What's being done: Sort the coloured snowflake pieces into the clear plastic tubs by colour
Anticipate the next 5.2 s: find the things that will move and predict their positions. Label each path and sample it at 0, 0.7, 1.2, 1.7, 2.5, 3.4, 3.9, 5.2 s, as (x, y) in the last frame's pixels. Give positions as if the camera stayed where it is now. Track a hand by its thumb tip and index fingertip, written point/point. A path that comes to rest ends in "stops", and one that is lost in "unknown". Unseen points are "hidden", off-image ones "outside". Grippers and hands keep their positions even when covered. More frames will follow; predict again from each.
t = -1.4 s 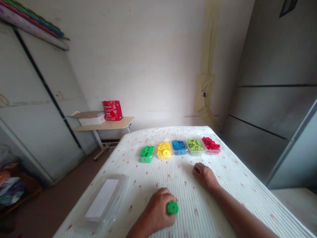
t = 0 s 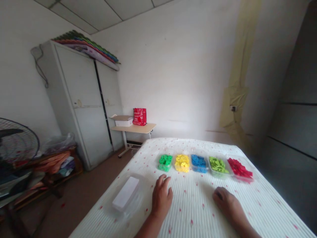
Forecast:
clear tub of green pieces: (165, 163) (164, 175) (188, 209) stops
clear lid with red label: (126, 192) (126, 192) (126, 192) (129, 192) (130, 191) (129, 191) (147, 173) (187, 199)
left hand: (167, 189)/(172, 180) (166, 189)/(168, 188) (168, 216)/(175, 202) (132, 204)/(126, 183) (133, 204)/(129, 183) (129, 203)/(126, 182) (134, 184)/(145, 172) (176, 182)/(177, 183)
right hand: (215, 195)/(217, 200) (214, 194)/(217, 201) (214, 195)/(216, 201) (214, 195)/(216, 201) (214, 195)/(216, 201) (214, 195)/(216, 201) (208, 182)/(207, 176) (199, 183)/(200, 187)

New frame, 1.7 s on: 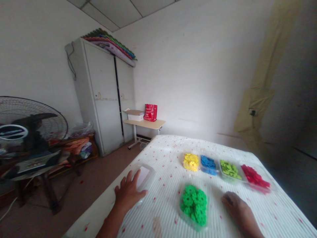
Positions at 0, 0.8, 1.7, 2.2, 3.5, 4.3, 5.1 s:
clear lid with red label: (140, 180) (141, 180) (140, 179) (160, 165) (196, 196) stops
left hand: (143, 191)/(138, 171) (143, 191)/(140, 172) (140, 190)/(138, 171) (148, 172)/(157, 164) (185, 179)/(186, 180) (190, 175)/(187, 178) (191, 176)/(188, 179)
right hand: (223, 199)/(225, 204) (224, 199)/(226, 204) (223, 199)/(225, 205) (220, 184)/(218, 178) (208, 183)/(209, 188) (207, 180)/(212, 188) (205, 181)/(212, 188)

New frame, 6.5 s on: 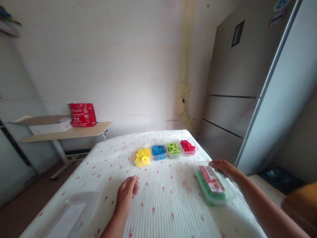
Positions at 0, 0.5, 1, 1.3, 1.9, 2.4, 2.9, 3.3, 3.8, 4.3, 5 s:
clear tub of yellow pieces: (143, 157) (143, 157) (143, 157) (142, 159) (140, 195) (140, 205) stops
clear lid with brown label: (67, 221) (67, 221) (67, 221) (67, 221) (67, 221) (57, 225) (119, 192) (131, 201) (139, 199) (143, 194) (143, 195)
left hand: (136, 177)/(138, 181) (138, 178)/(139, 182) (137, 181)/(138, 182) (105, 214)/(112, 209) outside/(46, 236) outside/(36, 229) (103, 233)/(111, 197) (99, 208)/(117, 212) (117, 202)/(118, 214) (121, 209)/(123, 209) (129, 177)/(124, 187)
right hand: (209, 165)/(211, 169) (211, 163)/(214, 166) (152, 164)/(153, 159) (147, 168)/(146, 162) (150, 212)/(147, 207) (152, 202)/(152, 203) (142, 176)/(141, 156) (145, 168)/(148, 170) (148, 169)/(147, 172) (141, 171)/(140, 174) (150, 170)/(153, 175)

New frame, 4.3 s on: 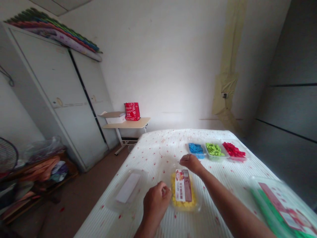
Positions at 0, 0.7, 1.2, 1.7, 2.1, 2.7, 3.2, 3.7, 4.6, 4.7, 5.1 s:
clear tub of yellow pieces: (184, 192) (184, 191) (185, 191) (184, 191) (184, 192) (184, 194) (184, 194) (184, 193) (201, 193) (207, 194) (227, 195)
clear lid with brown label: (183, 185) (183, 186) (183, 186) (183, 185) (183, 186) (183, 187) (183, 187) (182, 187) (200, 187) (206, 188) (226, 189)
left hand: (167, 190)/(167, 191) (171, 166)/(168, 173) (171, 166)/(169, 173) (172, 166)/(170, 173) (172, 174)/(171, 173) (174, 192)/(173, 185) (174, 192)/(173, 185) (174, 191)/(172, 184) (194, 197)/(190, 185) (201, 197)/(197, 186) (220, 200)/(215, 185)
right hand: (181, 164)/(180, 166) (190, 166)/(193, 171) (189, 167)/(193, 171) (189, 167)/(193, 171) (193, 178)/(193, 180) (199, 198)/(194, 189) (198, 199)/(194, 189) (198, 198)/(194, 187) (222, 205)/(216, 183) (236, 198)/(231, 181) (294, 206)/(291, 195)

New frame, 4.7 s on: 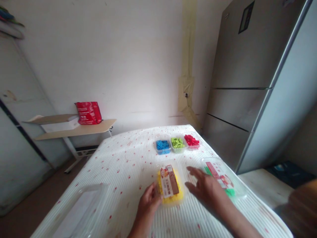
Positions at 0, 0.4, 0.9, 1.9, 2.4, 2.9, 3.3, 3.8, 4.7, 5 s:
clear tub of green pieces: (220, 181) (219, 182) (222, 180) (200, 168) (200, 168) (200, 168) (200, 168) (212, 166) (190, 140) (190, 140)
clear tub of yellow pieces: (169, 186) (185, 182) (194, 180) (195, 181) (195, 181) (195, 181) (195, 181) (195, 181) (201, 175) (203, 162)
clear tub of blue pieces: (163, 146) (163, 146) (163, 146) (161, 145) (139, 153) (121, 164) stops
clear tub of lime pieces: (178, 143) (178, 143) (178, 143) (175, 144) (155, 151) (139, 163) stops
clear tub of red pieces: (192, 141) (192, 141) (192, 141) (187, 140) (168, 145) (156, 155) (158, 158) stops
clear lid with red label: (219, 175) (219, 175) (222, 174) (203, 164) (203, 164) (203, 164) (203, 164) (213, 161) (190, 136) (190, 136)
clear lid with brown label: (169, 181) (184, 177) (194, 175) (194, 175) (194, 175) (194, 175) (194, 175) (194, 176) (201, 170) (203, 158)
left hand: (163, 192)/(161, 182) (179, 188)/(176, 175) (187, 183)/(185, 174) (172, 151)/(173, 151) (148, 159)/(150, 158) (128, 175)/(132, 173) (140, 184)/(146, 174) (194, 207)/(193, 176) (197, 192)/(200, 170) (202, 177)/(202, 159)
right hand: (190, 182)/(187, 169) (224, 174)/(223, 166) (224, 170)/(223, 165) (190, 146)/(187, 146) (171, 151)/(168, 154) (156, 166)/(153, 168) (200, 161)/(196, 150) (221, 178)/(214, 165) (209, 165)/(207, 160) (211, 156)/(210, 154)

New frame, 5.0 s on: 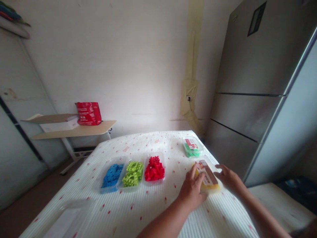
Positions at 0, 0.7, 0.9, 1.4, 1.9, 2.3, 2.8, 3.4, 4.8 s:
clear tub of blue pieces: (112, 177) (112, 177) (112, 177) (111, 178) (117, 176) (117, 187) (113, 205) (116, 208) outside
clear tub of lime pieces: (133, 175) (133, 175) (133, 175) (133, 175) (138, 168) (140, 159) (137, 161) stops
clear tub of red pieces: (155, 170) (155, 170) (155, 170) (154, 168) (158, 160) (159, 153) (157, 156) stops
clear lid with pink label: (63, 223) (63, 223) (63, 223) (63, 223) (63, 223) (63, 223) (63, 223) (59, 237) (134, 222)
left hand: (205, 197)/(206, 174) (158, 234)/(170, 211) outside/(132, 227) (114, 203)/(118, 183) (128, 195)/(129, 174) (127, 212)/(129, 187) outside/(85, 216) outside (103, 235)/(111, 225)
right hand: (216, 171)/(214, 168) (187, 179)/(183, 174) (161, 197)/(154, 193) (146, 185)/(140, 179) (151, 172)/(147, 170) (152, 162)/(150, 161) (154, 167)/(147, 163) (126, 220)/(128, 225) (148, 189)/(146, 185)

